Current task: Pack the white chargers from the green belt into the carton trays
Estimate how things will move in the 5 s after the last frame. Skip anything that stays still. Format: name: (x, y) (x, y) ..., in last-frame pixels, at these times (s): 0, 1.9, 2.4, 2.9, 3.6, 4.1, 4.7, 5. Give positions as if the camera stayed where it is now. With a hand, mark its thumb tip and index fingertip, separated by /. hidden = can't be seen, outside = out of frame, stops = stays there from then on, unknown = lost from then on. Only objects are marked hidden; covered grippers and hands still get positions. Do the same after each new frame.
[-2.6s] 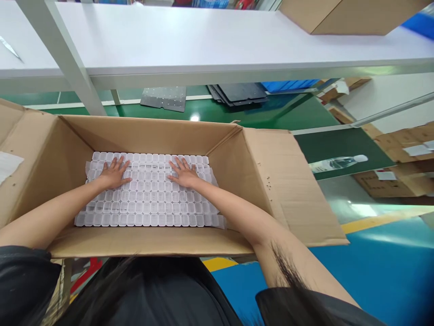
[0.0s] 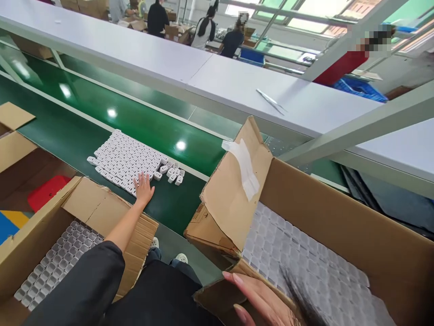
bunch of white charger shells: (174, 175) (175, 176) (173, 184) (181, 179) (171, 193) (240, 260) outside (360, 267)
left hand: (155, 185)/(149, 173) (179, 185)/(179, 180) (175, 189)/(174, 182) (185, 184)/(183, 180) (154, 172)/(168, 171) (193, 215)/(209, 214) (290, 285)/(255, 295) (287, 300)/(326, 308)

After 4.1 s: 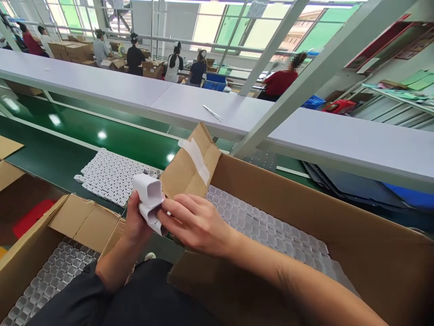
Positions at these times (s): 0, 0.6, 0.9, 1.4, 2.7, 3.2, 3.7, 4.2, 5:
bunch of white charger shells: (150, 201) (207, 241) (249, 214) (199, 228) hidden hidden hidden hidden hidden
bunch of white charger shells: hidden hidden hidden hidden hidden hidden (152, 178) (154, 176) (147, 186)
left hand: (133, 187)/(153, 191) (188, 218)/(183, 239) (213, 246)/(231, 242) (205, 249)/(219, 245) (209, 248)/(218, 244) (207, 253)/(217, 248) (152, 186)/(150, 177) (162, 176)/(158, 169) unknown
right hand: (164, 216)/(161, 217) (236, 265)/(231, 262) (255, 217)/(244, 208) (207, 235)/(198, 236) (205, 178)/(198, 176) (215, 192)/(210, 194) (229, 233)/(221, 229) (241, 246)/(232, 240) (234, 236)/(226, 226)

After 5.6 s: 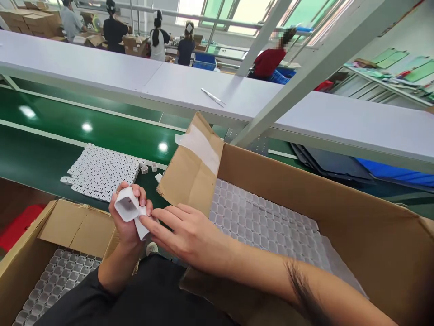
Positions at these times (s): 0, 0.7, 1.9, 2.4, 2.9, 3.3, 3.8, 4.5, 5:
bunch of white charger shells: (133, 211) (155, 218) (204, 209) (248, 235) (256, 249) (288, 254) (319, 267) (316, 258) (322, 248)
translucent white liner sheet: (292, 240) (292, 240) (292, 240) (311, 258) (340, 282) (325, 269) (299, 245) (292, 238) (269, 226)
left hand: (117, 192)/(129, 187) (134, 239)/(142, 213) (171, 213)/(158, 211) (220, 224)/(217, 203) (234, 211)/(234, 205) (211, 196)/(206, 192) (207, 193)/(203, 187) (208, 191)/(204, 188) unknown
right hand: (152, 230)/(143, 218) (170, 234)/(170, 216) (205, 211)/(201, 210) (253, 233)/(246, 230) (259, 251)/(253, 249) (292, 254)/(283, 253) (323, 263)/(310, 258) (322, 256)/(313, 252) (326, 247)/(316, 243)

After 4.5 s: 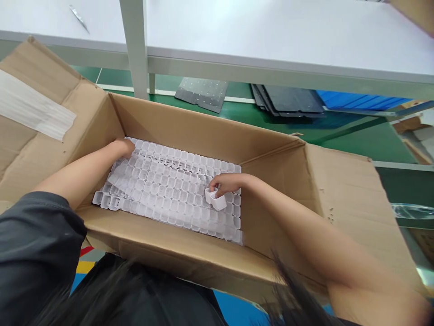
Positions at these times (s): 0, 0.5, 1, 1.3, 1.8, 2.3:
bunch of white charger shells: (215, 198) (224, 188) (223, 188) (225, 190) (224, 191) (200, 184)
translucent white liner sheet: (176, 188) (177, 180) (180, 182) (180, 184) (180, 188) (181, 191)
right hand: (218, 196)/(215, 194) (226, 187)/(222, 185) (226, 186)/(222, 184) (227, 187)/(223, 186) (227, 188)/(222, 187) (205, 183)/(202, 184)

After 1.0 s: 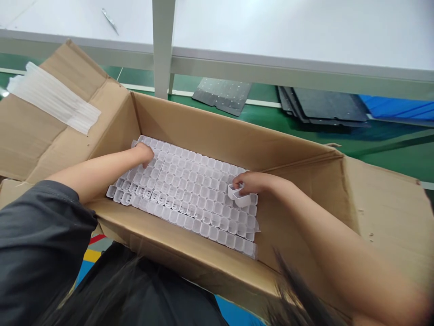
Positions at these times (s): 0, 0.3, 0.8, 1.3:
bunch of white charger shells: (239, 195) (241, 197) (240, 199) (214, 188)
translucent white liner sheet: (192, 184) (192, 186) (192, 191) (193, 193)
left hand: (148, 168)/(149, 161) (140, 174)/(144, 168) (141, 184)/(140, 181) (142, 180)/(142, 176)
right hand: (242, 193)/(237, 191) (243, 194)/(239, 193) (242, 195)/(238, 193) (219, 187)/(215, 188)

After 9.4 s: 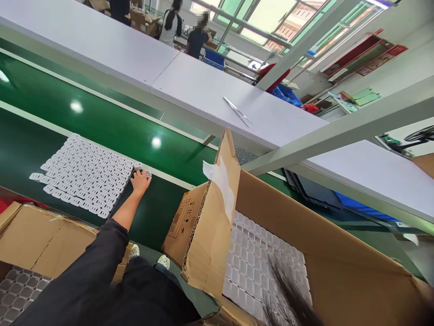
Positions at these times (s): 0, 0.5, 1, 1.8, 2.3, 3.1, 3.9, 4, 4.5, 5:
bunch of four white charger shells: (142, 174) (145, 178) (126, 191) hidden hidden (253, 267) hidden hidden hidden hidden
left hand: (150, 176)/(145, 172) (152, 179)/(147, 174) (101, 162)/(138, 172) unknown

